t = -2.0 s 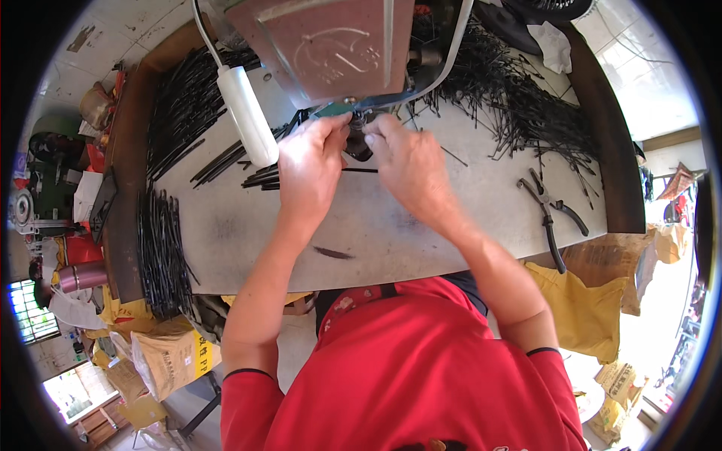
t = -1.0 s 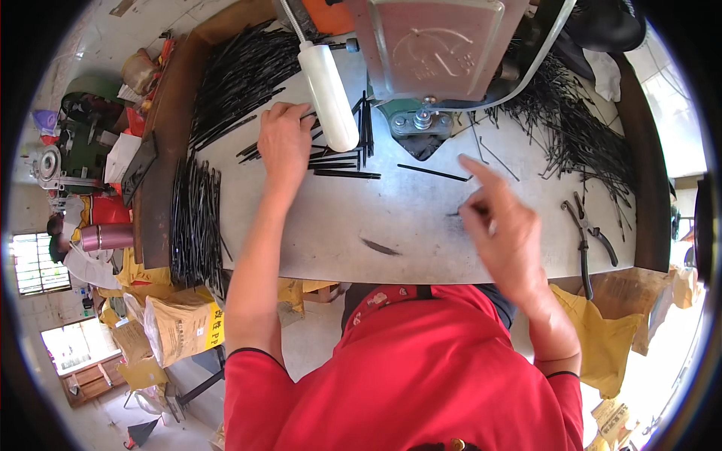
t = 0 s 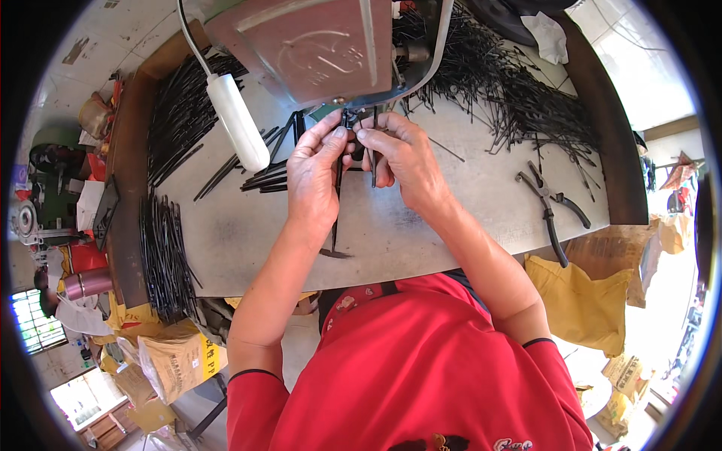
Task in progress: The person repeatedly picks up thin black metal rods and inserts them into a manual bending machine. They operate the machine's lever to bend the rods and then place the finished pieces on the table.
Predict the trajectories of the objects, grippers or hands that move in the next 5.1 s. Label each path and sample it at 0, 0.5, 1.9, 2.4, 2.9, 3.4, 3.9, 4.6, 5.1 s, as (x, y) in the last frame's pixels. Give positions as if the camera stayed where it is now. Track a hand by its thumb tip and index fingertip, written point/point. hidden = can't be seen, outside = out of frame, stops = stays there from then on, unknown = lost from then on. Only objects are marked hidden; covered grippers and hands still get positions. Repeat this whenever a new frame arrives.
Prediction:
short black metal rib: (375, 152) (373, 152) (369, 151) (370, 151) (369, 150) (382, 148) (353, 176) (373, 186) (373, 174)
long black metal rib: (337, 189) (336, 191) (345, 189) (345, 189) (345, 190) (315, 198) (344, 226) (356, 245) (343, 226)
left hand: (342, 131)/(340, 115) (344, 133)/(340, 117) (348, 135)/(343, 119) (349, 135)/(345, 119) (348, 136)/(343, 118) (339, 128)/(334, 120) (341, 180)/(335, 161) (367, 218)/(358, 187) (356, 204)/(351, 177)
right hand: (367, 131)/(362, 137) (365, 132)/(359, 134) (361, 133)/(356, 134) (363, 135)/(358, 135) (363, 134)/(358, 136) (364, 129)/(369, 137) (343, 147)/(347, 144) (379, 182)/(375, 163) (383, 169)/(381, 154)

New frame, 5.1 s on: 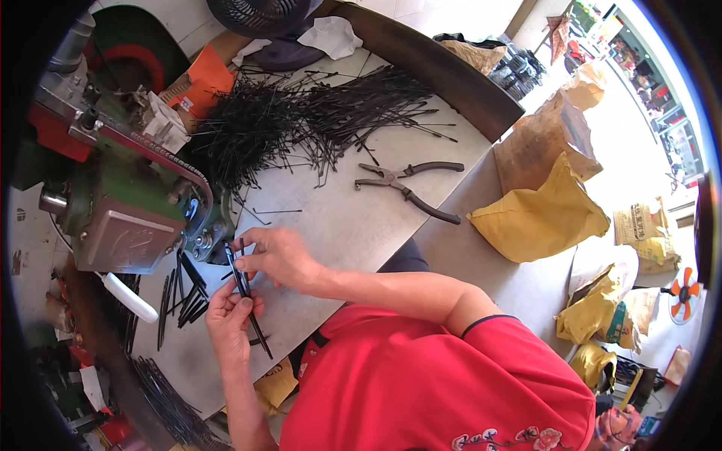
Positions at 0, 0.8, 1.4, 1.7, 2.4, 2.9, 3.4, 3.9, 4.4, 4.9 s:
short black metal rib: (239, 271) (223, 215) (220, 219) (222, 222) (204, 278) (205, 298) (217, 298) (230, 298) (227, 297) (224, 292)
long black metal rib: (252, 317) (167, 269) (169, 277) (172, 278) (212, 277) (219, 312) (229, 307) (213, 310) stops
left hand: (248, 297)/(236, 277) (185, 268)/(180, 265) (186, 256)/(184, 259) (186, 256)/(186, 257) (168, 270)/(173, 262) (176, 277)/(179, 269) (202, 264)/(200, 257) (204, 249)/(202, 242) stops
right hand: (240, 264)/(238, 250) (235, 200)/(232, 205) (238, 204)/(235, 207) (231, 205)/(231, 208) (280, 191)/(277, 189) (353, 143)/(342, 139) (245, 260)/(236, 248) (213, 243)/(222, 245) (210, 243)/(213, 246) (207, 243)/(211, 247)

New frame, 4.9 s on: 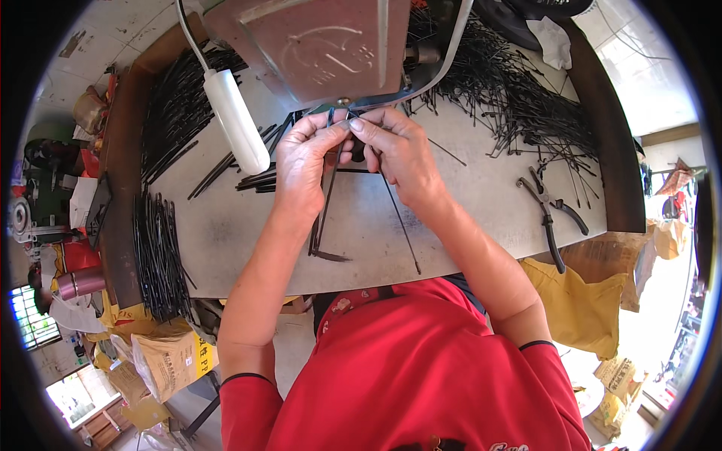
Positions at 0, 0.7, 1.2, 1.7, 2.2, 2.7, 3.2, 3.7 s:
short black metal rib: (332, 186) (371, 188) (377, 179) (375, 179) (374, 183) (337, 216) hidden hidden
long black metal rib: (320, 197) (362, 198) (368, 185) (365, 186) (365, 189) (332, 224) (262, 253) (206, 278)
long thin black rod: (399, 218) (416, 217) (414, 200) (413, 204) (412, 206) (388, 234) (304, 259) (219, 282)
short thin hooked wire: (448, 152) (448, 152) (448, 152) (448, 152) (448, 152) (448, 152) (435, 145) (443, 190)
left hand: (343, 124)/(340, 118) (358, 135)/(343, 141) (357, 122)/(341, 127) (352, 124)/(342, 129) (351, 125)/(336, 129) (314, 160)/(299, 162) (244, 200)/(238, 181) (359, 175)/(362, 165)
right hand: (358, 125)/(355, 131) (375, 143)/(366, 151) (372, 126)/(361, 135) (368, 126)/(360, 139) (369, 127)/(359, 139) (340, 162)/(334, 173) (464, 151)/(464, 148) (457, 189)/(453, 184)

